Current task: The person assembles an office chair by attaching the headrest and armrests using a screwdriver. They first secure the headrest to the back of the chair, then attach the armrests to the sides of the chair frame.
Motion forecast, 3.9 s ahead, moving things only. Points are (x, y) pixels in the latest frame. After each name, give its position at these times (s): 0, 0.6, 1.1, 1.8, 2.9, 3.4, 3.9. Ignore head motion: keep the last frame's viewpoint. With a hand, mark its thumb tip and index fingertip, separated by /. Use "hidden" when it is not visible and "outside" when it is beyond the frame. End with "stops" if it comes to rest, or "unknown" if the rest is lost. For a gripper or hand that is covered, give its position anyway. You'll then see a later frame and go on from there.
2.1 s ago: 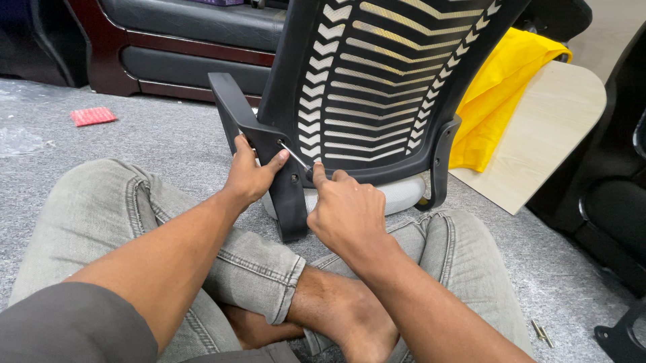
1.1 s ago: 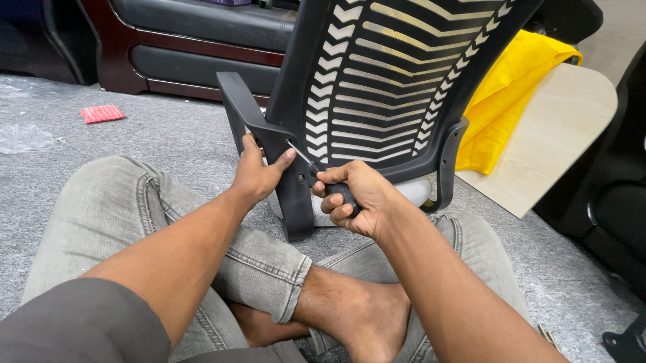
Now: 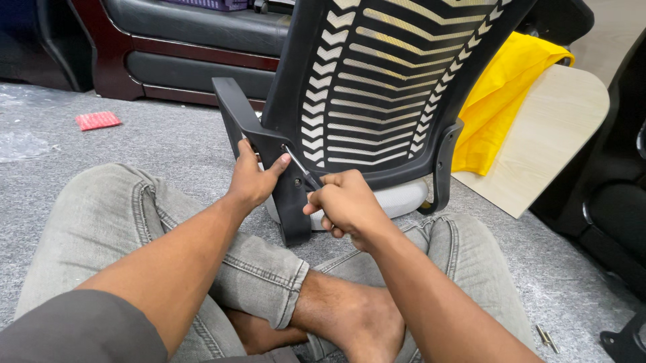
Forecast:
black-handled screwdriver: (312, 182) (313, 183) (321, 184) (323, 173) (322, 171) (331, 174) (325, 178)
left hand: (287, 158)/(258, 140) (287, 153)/(245, 136) (281, 149)/(233, 98) (282, 155)/(264, 106) stops
right hand: (311, 196)/(307, 201) (321, 190)/(317, 177) (327, 205)/(336, 187) (324, 180)/(338, 175) (321, 177)/(336, 167) (341, 174)/(345, 181) (317, 188)/(333, 173)

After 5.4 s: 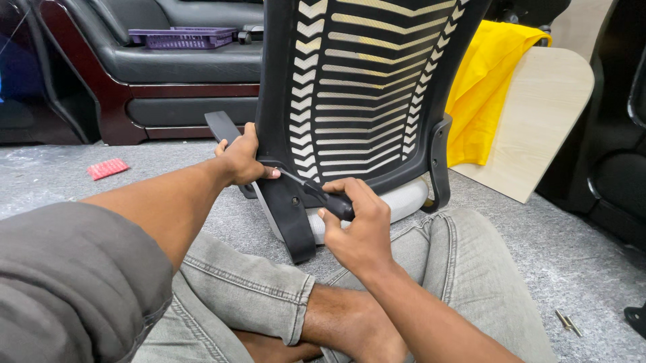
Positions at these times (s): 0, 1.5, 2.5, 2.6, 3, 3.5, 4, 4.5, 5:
black-handled screwdriver: (318, 193) (312, 194) (300, 196) (301, 197) (298, 197) (295, 198) (305, 198) stops
right hand: (325, 212)/(329, 192) (322, 205)/(327, 188) (310, 226)/(305, 197) (307, 217)/(311, 188) (322, 226)/(298, 198) (307, 227)/(293, 203) (321, 218)/(310, 202) (310, 220)/(307, 203) (310, 217)/(308, 201)

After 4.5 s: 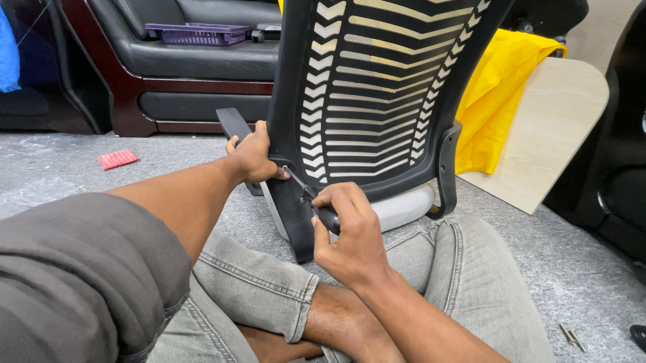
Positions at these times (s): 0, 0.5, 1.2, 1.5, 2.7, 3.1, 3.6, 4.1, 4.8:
right hand: (320, 221)/(319, 203) (321, 218)/(320, 201) (314, 219)/(314, 203) (320, 218)/(323, 197) (315, 221)/(308, 210) (322, 217)/(321, 198) (313, 214)/(318, 193) (312, 221)/(313, 199) (312, 219)/(309, 204)

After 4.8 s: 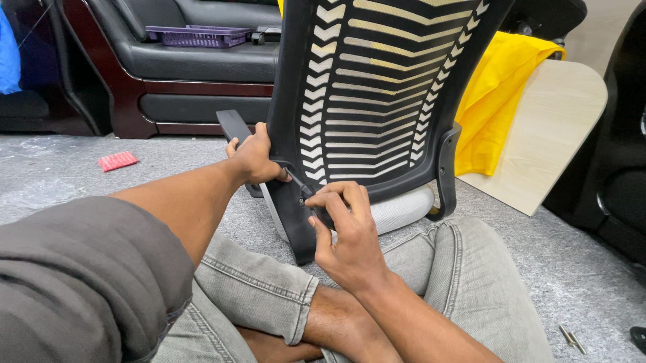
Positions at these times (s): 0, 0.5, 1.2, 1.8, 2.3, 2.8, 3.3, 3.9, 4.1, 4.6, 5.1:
right hand: (314, 221)/(311, 206) (311, 217)/(311, 202) (315, 215)/(318, 194) (320, 220)/(322, 204) (332, 221)/(321, 202) (315, 219)/(314, 204) (313, 222)/(311, 204) (313, 220)/(313, 200) (315, 221)/(308, 203) (311, 225)/(306, 207) (310, 216)/(316, 198)

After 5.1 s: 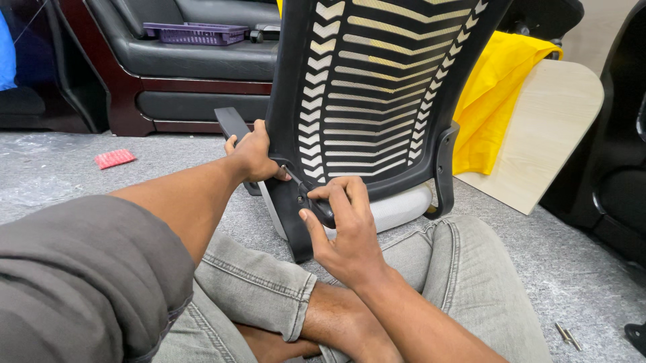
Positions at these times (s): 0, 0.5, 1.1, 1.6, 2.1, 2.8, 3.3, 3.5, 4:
right hand: (306, 213)/(313, 195) (315, 213)/(321, 195) (305, 215)/(310, 197) (313, 223)/(308, 204) (314, 219)/(313, 204) (315, 214)/(318, 194) (313, 208)/(325, 189) (310, 214)/(316, 197) (321, 217)/(317, 204)

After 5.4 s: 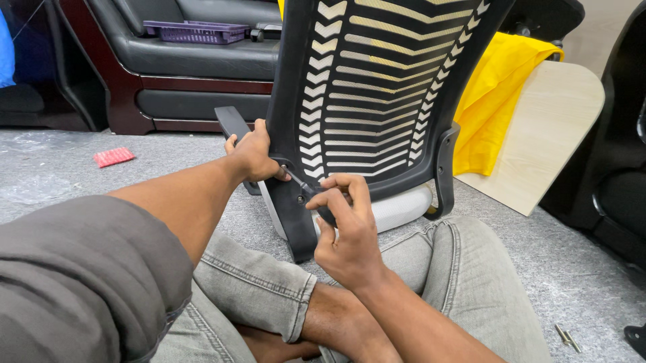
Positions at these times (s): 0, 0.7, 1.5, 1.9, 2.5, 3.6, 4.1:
black-handled screwdriver: (310, 194) (307, 193) (323, 188) (329, 191) (341, 207) (332, 219) (332, 223)
left hand: (289, 180)/(264, 130) (289, 180)/(265, 130) (290, 178)/(264, 131) (289, 179)/(265, 131) (289, 180)/(269, 130) (306, 210)/(272, 188) (306, 209)/(271, 192)
right hand: (325, 221)/(313, 207) (328, 225)/(306, 214) (333, 201)/(342, 183) (341, 205)/(349, 189) (353, 214)/(362, 198) (340, 233)/(346, 219) (335, 237)/(346, 221)

